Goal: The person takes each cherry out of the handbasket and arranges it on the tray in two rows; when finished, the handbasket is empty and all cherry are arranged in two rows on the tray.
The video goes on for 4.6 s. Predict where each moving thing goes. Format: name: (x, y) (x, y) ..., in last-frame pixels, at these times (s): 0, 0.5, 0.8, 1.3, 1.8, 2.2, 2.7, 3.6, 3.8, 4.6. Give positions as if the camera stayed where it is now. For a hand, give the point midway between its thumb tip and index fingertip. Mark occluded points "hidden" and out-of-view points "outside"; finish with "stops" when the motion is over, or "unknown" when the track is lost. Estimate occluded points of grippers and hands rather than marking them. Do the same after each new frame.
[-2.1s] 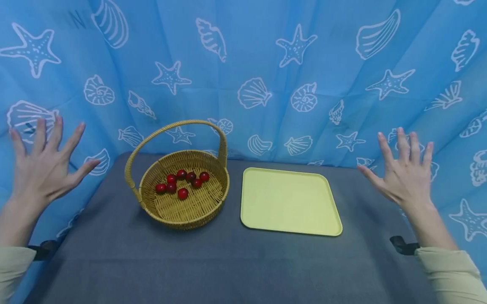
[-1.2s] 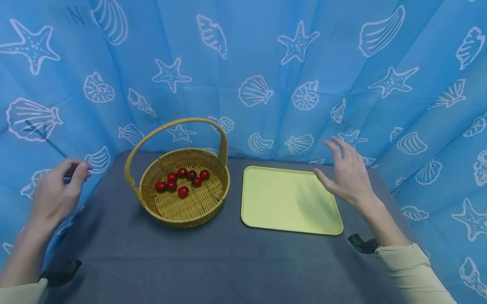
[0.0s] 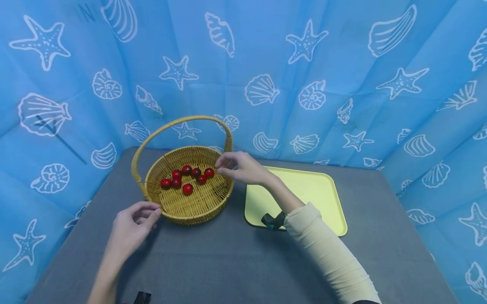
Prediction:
dark red cherry: (202, 179) (202, 179) (202, 179) (201, 179) (201, 176) (204, 171) (237, 162) (266, 170) (264, 171) (266, 173)
right hand: (222, 170) (205, 168) (200, 171) (201, 177) (202, 178) (206, 171) (241, 162) (269, 172) (267, 173) (272, 169)

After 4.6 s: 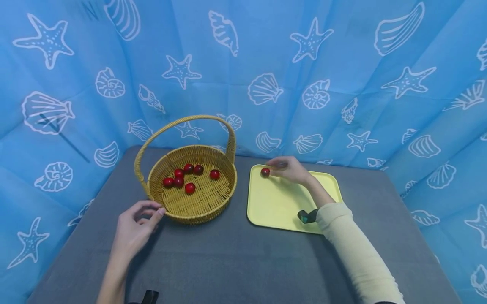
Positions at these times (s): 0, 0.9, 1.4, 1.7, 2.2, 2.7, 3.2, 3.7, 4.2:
red cherry: (215, 175) (215, 175) (215, 175) (215, 175) (215, 175) (215, 175) (215, 175) (215, 175) (202, 178)
right hand: (274, 169) (287, 168) (292, 169) (292, 167) (274, 156) (249, 158) (218, 165) (204, 165) (195, 169)

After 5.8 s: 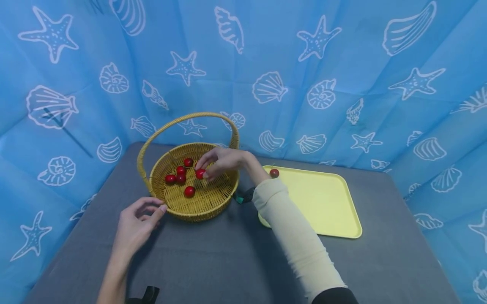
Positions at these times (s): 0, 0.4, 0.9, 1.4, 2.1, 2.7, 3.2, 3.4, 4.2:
red cherry: (201, 174) (224, 170) (269, 152) (288, 162) (287, 172) stops
right hand: (205, 173) (226, 171) (273, 154) (290, 164) (290, 174) (292, 174) (288, 167) (279, 165) (234, 165)

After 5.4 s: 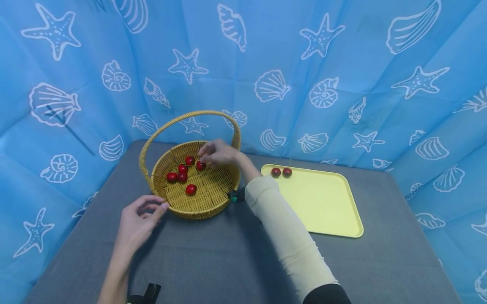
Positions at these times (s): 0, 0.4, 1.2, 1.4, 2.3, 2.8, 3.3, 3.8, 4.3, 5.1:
dark red cherry: (201, 165) (200, 165) (203, 168) (202, 168) (230, 163) (286, 160) (299, 170) (298, 173) stops
right hand: (205, 158) (204, 161) (206, 169) (205, 167) (234, 166) (290, 162) (303, 172) (301, 174) (306, 172) (270, 171)

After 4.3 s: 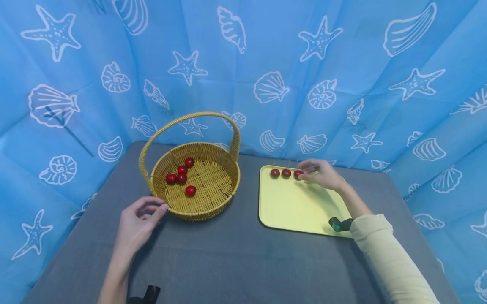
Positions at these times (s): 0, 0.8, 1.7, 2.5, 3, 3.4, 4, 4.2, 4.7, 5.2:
red cherry: (190, 191) (190, 191) (190, 191) (190, 191) (190, 191) (188, 193) (188, 194) (189, 193) (191, 196) (203, 186)
right hand: (304, 173) (269, 172) (208, 176) (191, 171) (192, 185) (192, 193) (196, 190) (192, 193) (195, 197) (206, 186)

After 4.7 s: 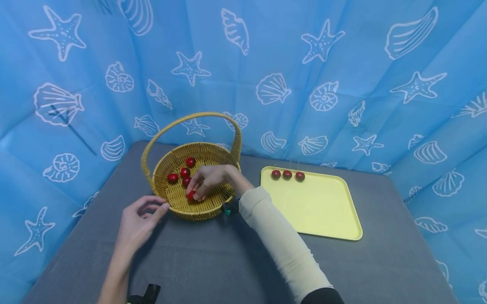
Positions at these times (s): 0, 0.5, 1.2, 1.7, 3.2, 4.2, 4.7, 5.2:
red cherry: (193, 196) (205, 185) (264, 171) (301, 168) (311, 177) stops
right hand: (196, 196) (208, 185) (268, 174) (304, 169) (315, 173) (250, 173) (213, 170) (199, 164)

